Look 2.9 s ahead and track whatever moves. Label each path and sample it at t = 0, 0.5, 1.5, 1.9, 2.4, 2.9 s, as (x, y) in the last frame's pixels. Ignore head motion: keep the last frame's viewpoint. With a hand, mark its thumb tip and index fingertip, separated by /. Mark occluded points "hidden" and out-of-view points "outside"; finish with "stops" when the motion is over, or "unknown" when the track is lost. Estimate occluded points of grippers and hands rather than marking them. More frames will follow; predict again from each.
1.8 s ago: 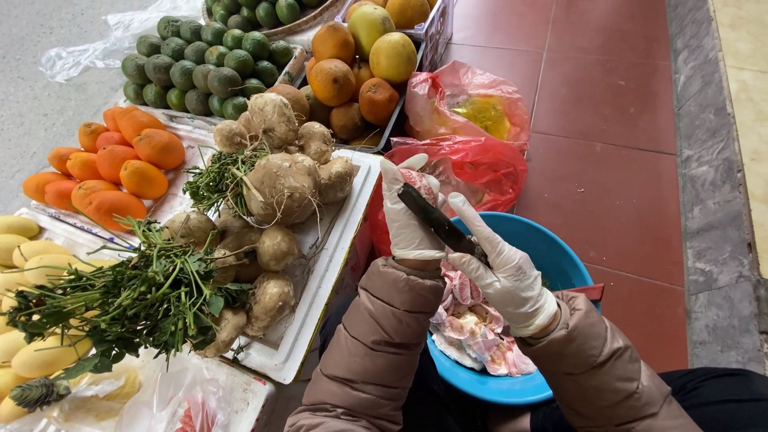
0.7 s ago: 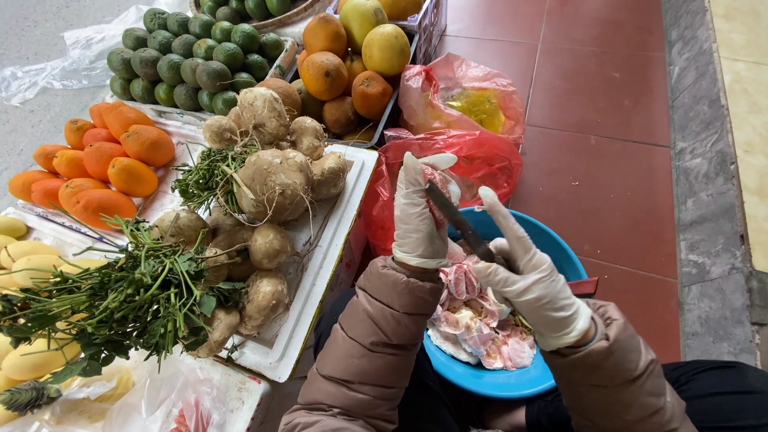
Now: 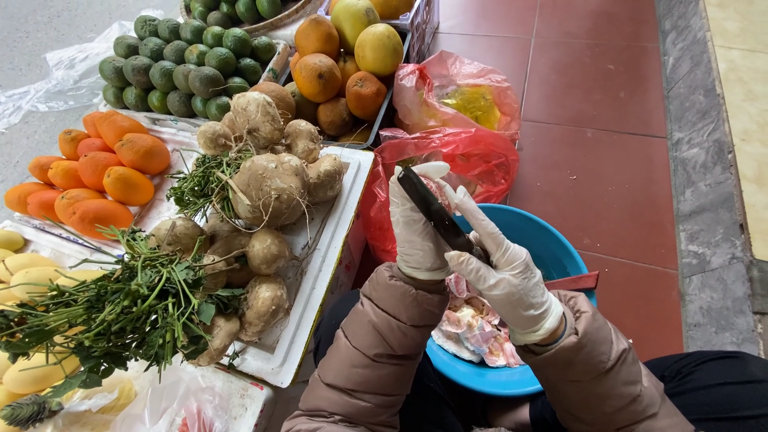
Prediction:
wooden-handled knife: (454, 233) (455, 219) (460, 240) (458, 224) (471, 237) (468, 234)
pink pomelo segment: (434, 196) (446, 219) (446, 214) (449, 232) (449, 225) (455, 231)
left hand: (416, 172)/(449, 174) (420, 177)/(452, 179) (397, 178)/(438, 177) (406, 186)/(446, 188) (410, 187)/(449, 191) (420, 194)/(457, 202)
right hand: (450, 258)/(459, 195) (461, 252)/(461, 203) (458, 263)/(465, 201) (463, 261)/(465, 212) (471, 261)/(470, 202) (471, 260)/(470, 208)

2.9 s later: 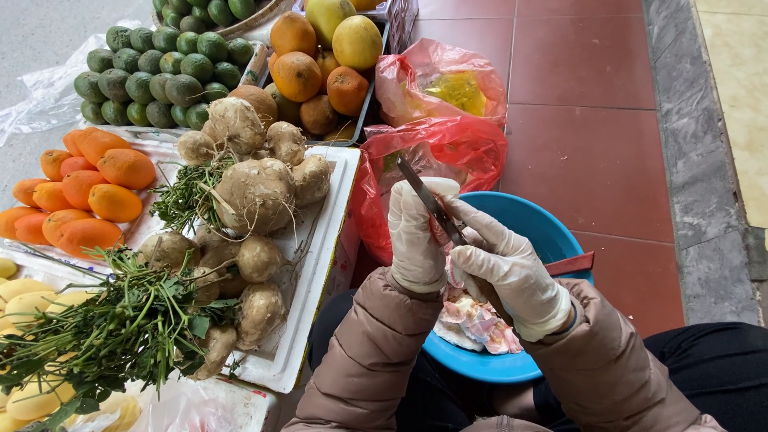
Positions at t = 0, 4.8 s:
pink pomelo segment: (440, 226) (429, 173)
left hand: (402, 191)/(441, 196) (385, 156)/(399, 159)

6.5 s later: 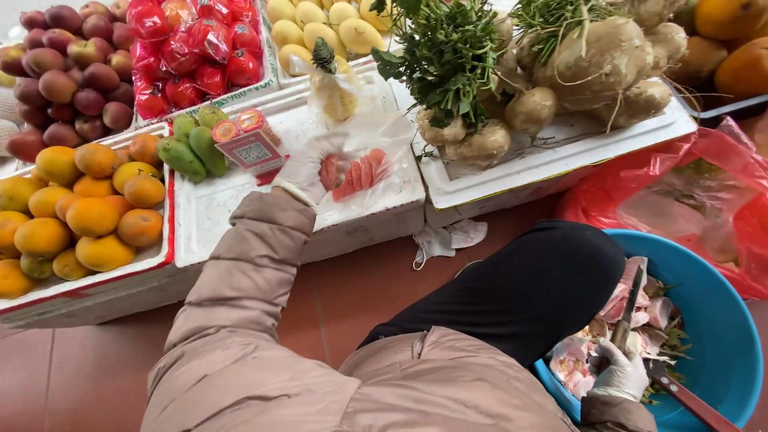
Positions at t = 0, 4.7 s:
pink pomelo segment: (329, 172) (442, 191)
blue plastic basin of peels: (648, 336) (662, 378)
left hand: (338, 141)/(343, 134) (628, 315)/(635, 296)

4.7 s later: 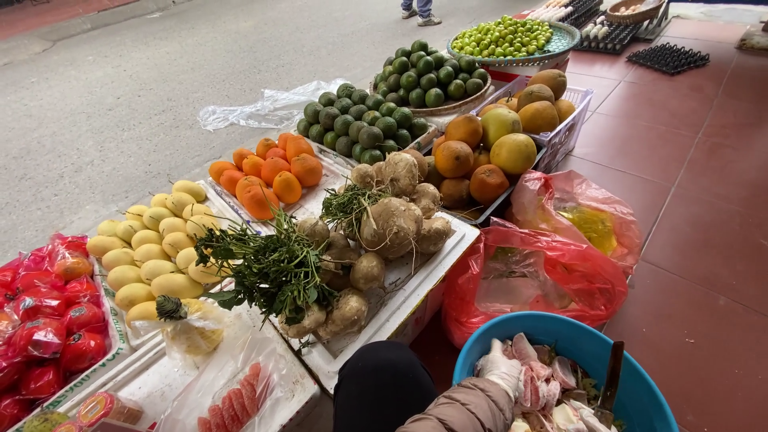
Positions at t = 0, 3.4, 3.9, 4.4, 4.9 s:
blue plastic basin of peels: (562, 402) hidden hidden (561, 390) (566, 420)

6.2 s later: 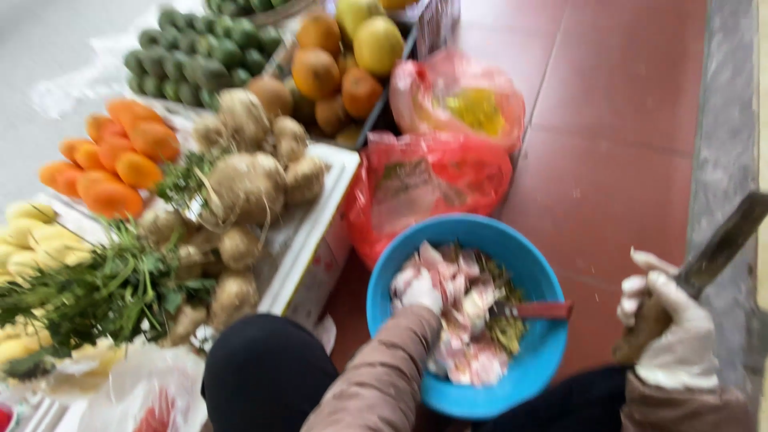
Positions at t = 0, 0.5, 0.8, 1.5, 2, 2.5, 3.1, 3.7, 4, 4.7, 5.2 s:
wooden-handled knife: (694, 276) (672, 265) (658, 243) (581, 291) (531, 247) (442, 250) (441, 262) (448, 262) (455, 254) (459, 261) (483, 257)
pink pomelo segment with pale membrane: hidden (430, 286) (430, 273) (463, 217) (427, 190) (423, 196) (426, 201) (436, 219) (455, 224) (450, 235) (453, 252)
left hand: (456, 268)/(444, 268) (433, 275)/(437, 265) (429, 280)/(432, 268) (461, 225)/(469, 199) (409, 166)/(410, 148) (415, 166)/(417, 155) (416, 184)/(421, 174) (429, 185)/(429, 198) (433, 192)/(439, 196) (455, 205)/(456, 204) (466, 219)/(466, 212)
right hand: (660, 277)/(641, 257) (640, 263)/(620, 246) (630, 251)/(606, 235) (584, 264)/(608, 214) (535, 252)/(538, 221) (449, 278)/(458, 230) (445, 291)/(451, 241) (443, 280)/(454, 230) (446, 270)/(462, 220) (450, 280)/(464, 227) (487, 262)/(473, 235)

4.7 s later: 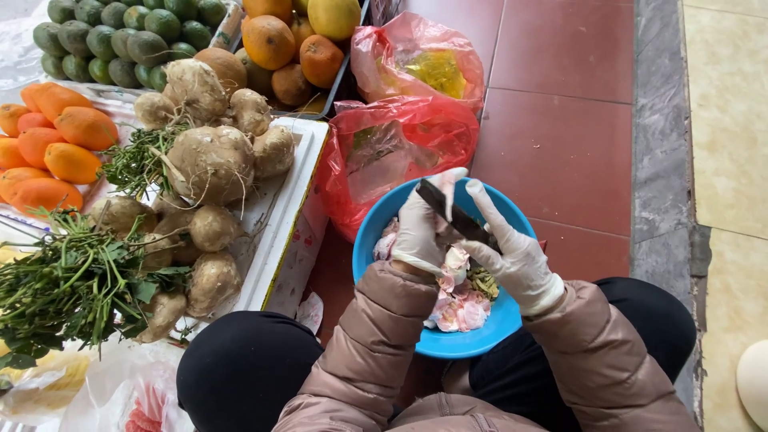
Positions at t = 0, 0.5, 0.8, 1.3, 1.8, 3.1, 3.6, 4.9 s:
wooden-handled knife: (466, 224) (489, 218) (495, 206) (475, 218) (478, 209) (496, 213) (504, 219) (436, 311)
pink pomelo segment with pale membrane: (446, 204) (459, 217) (459, 213) (457, 208) (467, 215) (480, 220) (481, 202) (424, 188)
left hand: (450, 173)/(449, 172) (470, 181)/(468, 174) (465, 186)/(467, 183) (463, 183)/(460, 183) (468, 195)/(466, 186) (481, 198)/(496, 183) (459, 189)/(480, 176) (378, 174)/(415, 145)
right hand: (458, 245)/(468, 189) (494, 222)/(474, 199) (512, 213)/(484, 195) (479, 236)/(478, 186) (477, 228)/(476, 190) (501, 213)/(478, 199) (514, 203)/(494, 201) (455, 206)/(458, 196)

